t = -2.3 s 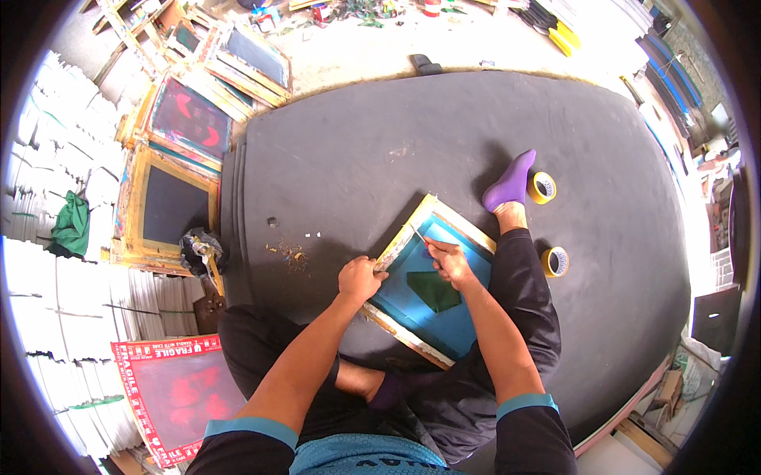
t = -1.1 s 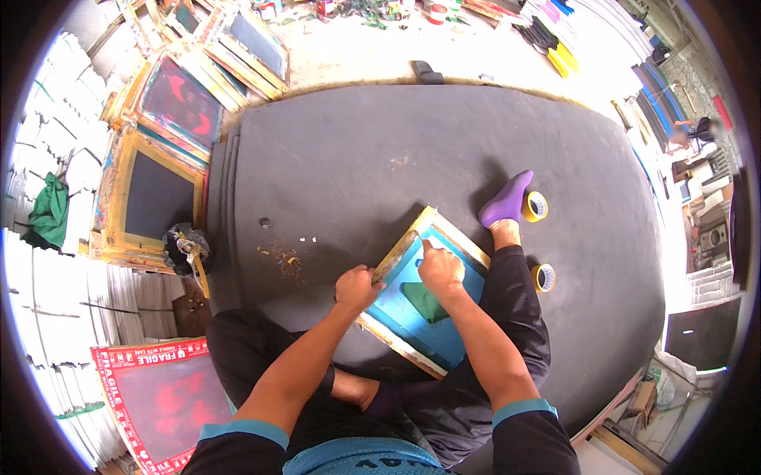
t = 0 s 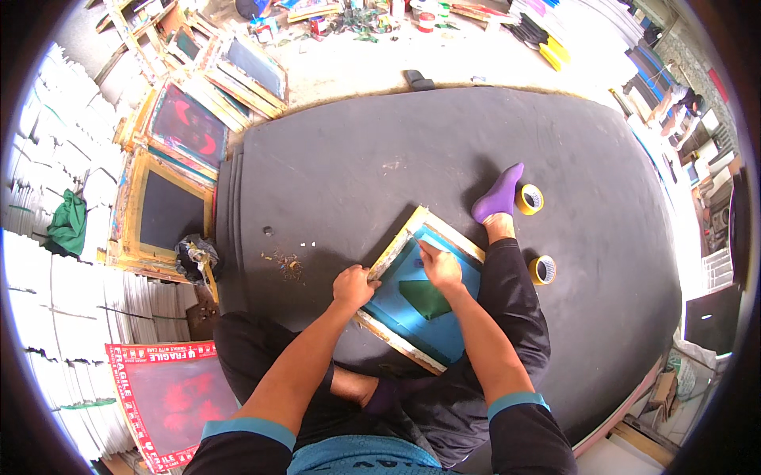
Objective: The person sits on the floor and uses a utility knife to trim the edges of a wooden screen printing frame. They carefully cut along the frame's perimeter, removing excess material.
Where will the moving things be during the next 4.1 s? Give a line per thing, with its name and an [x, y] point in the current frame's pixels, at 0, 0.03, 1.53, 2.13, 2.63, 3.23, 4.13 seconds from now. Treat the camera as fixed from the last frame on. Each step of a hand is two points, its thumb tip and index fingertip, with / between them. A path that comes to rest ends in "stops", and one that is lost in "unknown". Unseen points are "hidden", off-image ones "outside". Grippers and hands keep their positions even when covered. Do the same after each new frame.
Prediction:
red-handled screwdriver: [419, 241] [417, 240] [410, 254] stops
right hand: [422, 254]/[423, 243] [420, 255]/[422, 242] [417, 271]/[415, 258] [416, 272]/[413, 259] [419, 260]/[414, 253] [411, 278]/[413, 263] [415, 267]/[412, 258]

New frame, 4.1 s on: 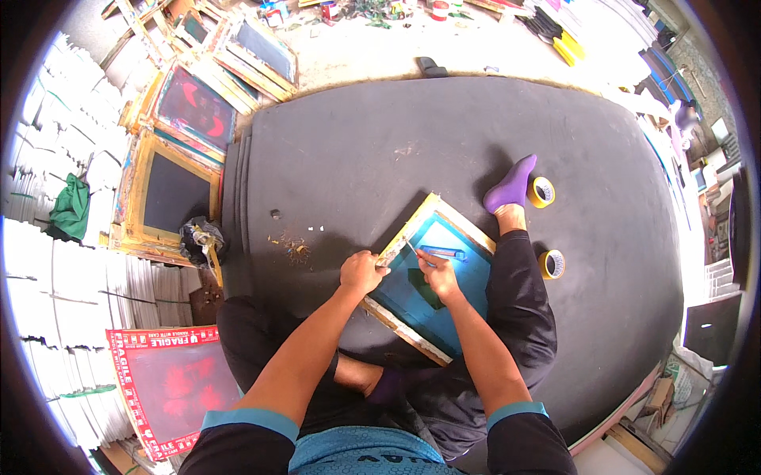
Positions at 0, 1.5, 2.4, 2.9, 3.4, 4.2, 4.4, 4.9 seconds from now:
red-handled screwdriver: [415, 251] [418, 242] [419, 241] [424, 239] [424, 235] [421, 237] [422, 238] [432, 230]
left hand: [385, 272]/[374, 262] [393, 254]/[385, 248] [394, 256]/[385, 247] [398, 256]/[387, 248] [404, 247]/[391, 243] stops
right hand: [418, 260]/[416, 251] [424, 256]/[422, 241] [424, 252]/[421, 244] [428, 252]/[427, 238] [432, 253]/[429, 237] [426, 252]/[425, 240] [430, 242]/[425, 238] [435, 245]/[434, 232]

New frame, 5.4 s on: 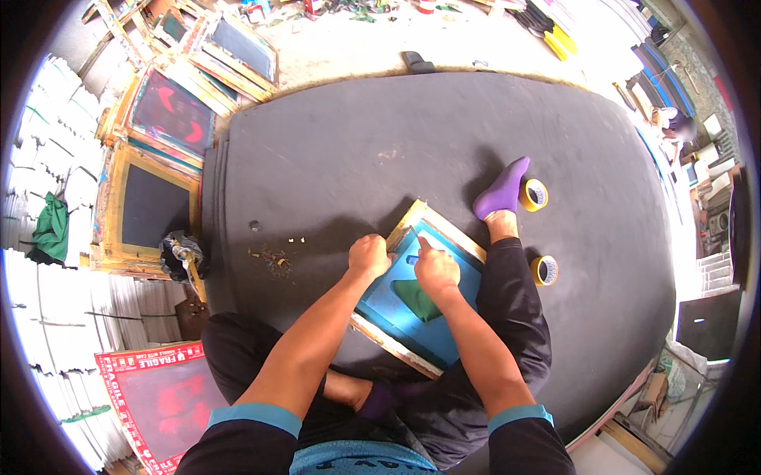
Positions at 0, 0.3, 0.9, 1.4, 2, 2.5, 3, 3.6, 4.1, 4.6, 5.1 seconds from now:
red-handled screwdriver: [419, 237] [428, 243] [422, 239] [433, 235] [425, 228] [428, 231] [427, 236] [418, 227] [419, 229] [431, 226] [431, 225]
left hand: [396, 257]/[384, 252] [396, 255]/[385, 250] [394, 256]/[382, 249] [402, 251]/[390, 237] stops
right hand: [422, 256]/[425, 240] [426, 250]/[426, 235] [426, 251]/[430, 239] [434, 244]/[434, 233] [423, 253]/[432, 235] [429, 245]/[429, 229] [431, 239]/[428, 232] [423, 247]/[425, 234] [425, 246]/[427, 234] [435, 243]/[435, 230] [434, 242]/[435, 230]

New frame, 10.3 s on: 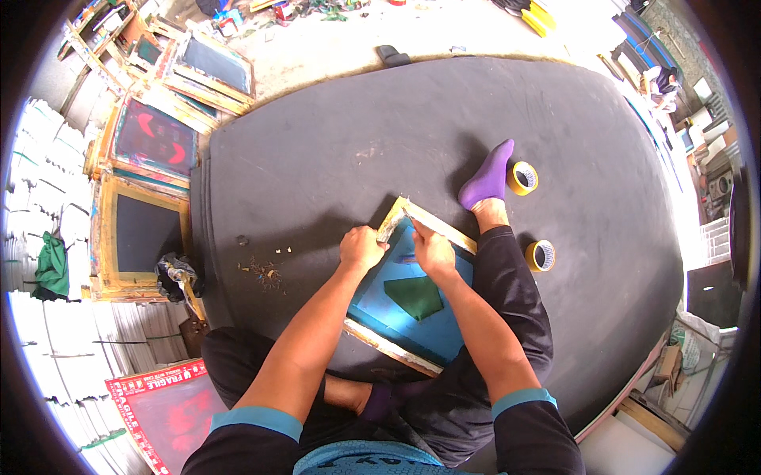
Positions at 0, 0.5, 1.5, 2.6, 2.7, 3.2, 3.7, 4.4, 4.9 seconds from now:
wooden screen printing frame with blue mesh: [409, 286] [408, 289] [416, 284] [418, 255] [422, 245] [433, 252] [430, 254] [410, 231] [424, 238]
red-handled screwdriver: [413, 222] [407, 227] [351, 387] [422, 380] [442, 367] [479, 302] [479, 273] stops
left hand: [385, 246]/[377, 240] [386, 248]/[379, 237] [357, 317]/[340, 289] [372, 318]/[366, 302] [388, 314]/[379, 302] [360, 291]/[373, 279] [354, 296]/[367, 281] [370, 310]/[372, 289] [396, 319]/[396, 302]
right hand: [416, 237]/[416, 223] [416, 225]/[411, 222] [395, 305]/[408, 303] [418, 315]/[420, 304] [430, 304]/[434, 294] [455, 269]/[461, 268] [465, 286]/[492, 280] [456, 265]/[477, 247] [397, 347]/[406, 339]

